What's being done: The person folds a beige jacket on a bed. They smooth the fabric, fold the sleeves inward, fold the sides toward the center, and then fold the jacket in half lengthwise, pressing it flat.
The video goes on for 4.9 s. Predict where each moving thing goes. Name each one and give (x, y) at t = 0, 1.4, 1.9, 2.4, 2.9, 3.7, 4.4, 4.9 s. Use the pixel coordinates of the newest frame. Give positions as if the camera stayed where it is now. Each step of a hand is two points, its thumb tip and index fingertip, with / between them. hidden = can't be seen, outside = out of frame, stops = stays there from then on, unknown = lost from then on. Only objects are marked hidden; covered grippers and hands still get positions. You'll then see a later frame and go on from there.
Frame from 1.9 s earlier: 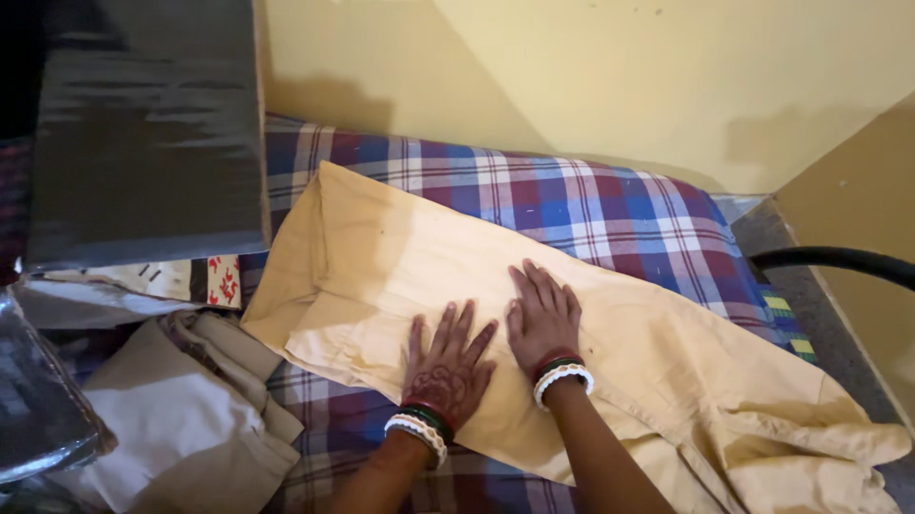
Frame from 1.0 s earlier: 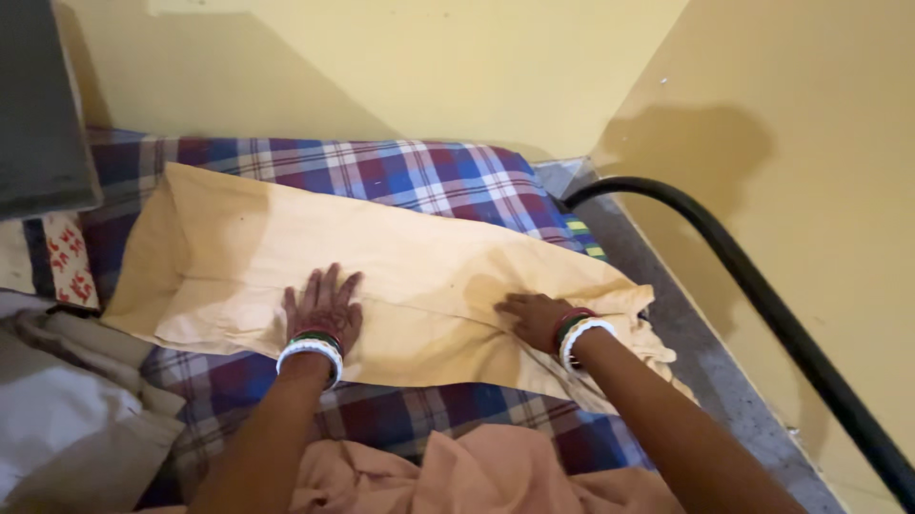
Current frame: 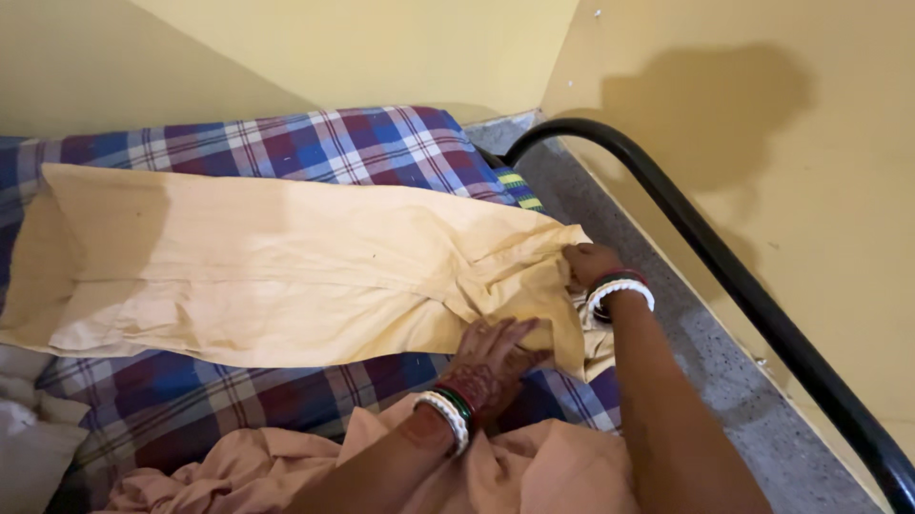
left hand: (512, 380)/(541, 346) (520, 301)/(498, 237) (436, 246)/(438, 250) (472, 298)/(456, 279) (445, 308)/(432, 300) (440, 277)/(434, 301) (427, 274)/(429, 278) (428, 309)/(430, 293)
right hand: (564, 249)/(568, 262) (547, 223)/(533, 239) (523, 293)/(524, 274) (477, 216)/(459, 211) (444, 310)/(459, 325) (508, 225)/(495, 226) (566, 257)/(569, 263) (567, 280)/(572, 291)

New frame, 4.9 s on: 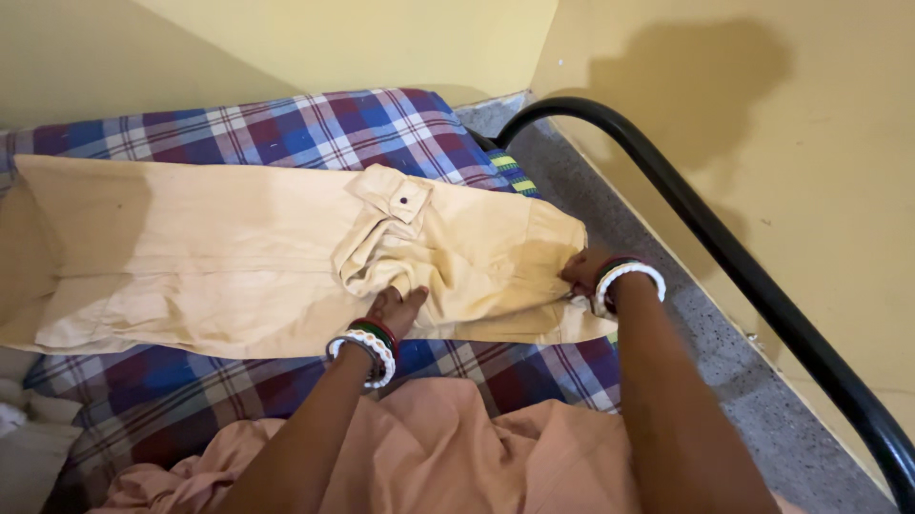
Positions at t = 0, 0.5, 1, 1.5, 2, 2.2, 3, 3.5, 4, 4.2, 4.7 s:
beige jacket: (307, 260) (311, 258) (320, 257) (320, 257) (318, 262) (319, 262) (319, 263) (309, 259) (335, 264) (346, 267) (352, 262)
left hand: (422, 303)/(424, 287) (426, 260)/(395, 268) (427, 212)/(390, 216) (407, 242)/(385, 232) (420, 263)/(410, 267) (390, 240)/(384, 238) (402, 250)/(384, 243) (387, 245)/(381, 252) (344, 240)/(319, 222) (346, 226)/(333, 206) (356, 249)/(356, 239)
right hand: (562, 271)/(568, 281) (531, 232)/(519, 249) (537, 234)/(541, 232) (545, 225)/(541, 226) (523, 227)/(532, 220) (551, 209)/(557, 211) (557, 225)/(555, 219) (549, 215)/(547, 206) (463, 250)/(457, 240) (463, 254)/(457, 245) (461, 247)/(451, 240)

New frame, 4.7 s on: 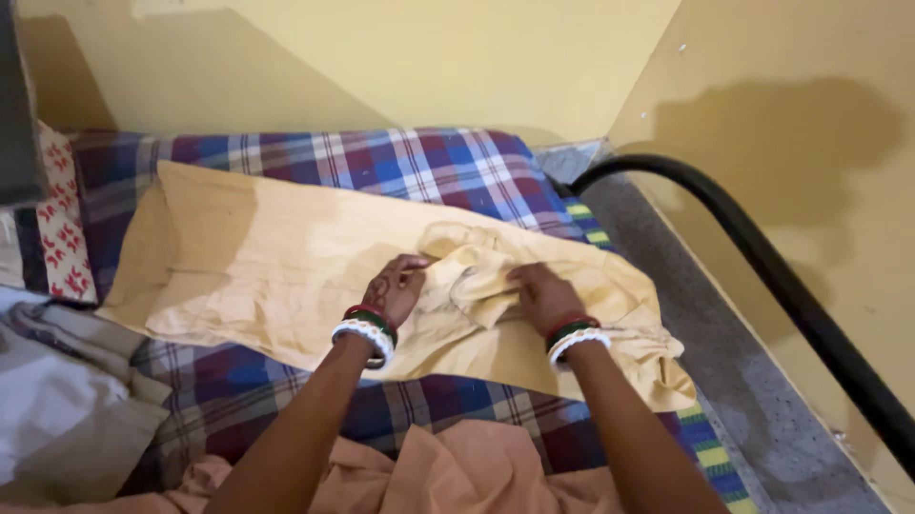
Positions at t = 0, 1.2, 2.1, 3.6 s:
beige jacket: (415, 290) (398, 284) (396, 284) (383, 281)
left hand: (419, 277)/(420, 267) (310, 252)/(286, 248) (257, 209)/(261, 211) (195, 244)/(187, 245)
right hand: (522, 290)/(513, 281) (519, 286)/(514, 285) (480, 315)/(488, 281) (482, 323)/(479, 293)

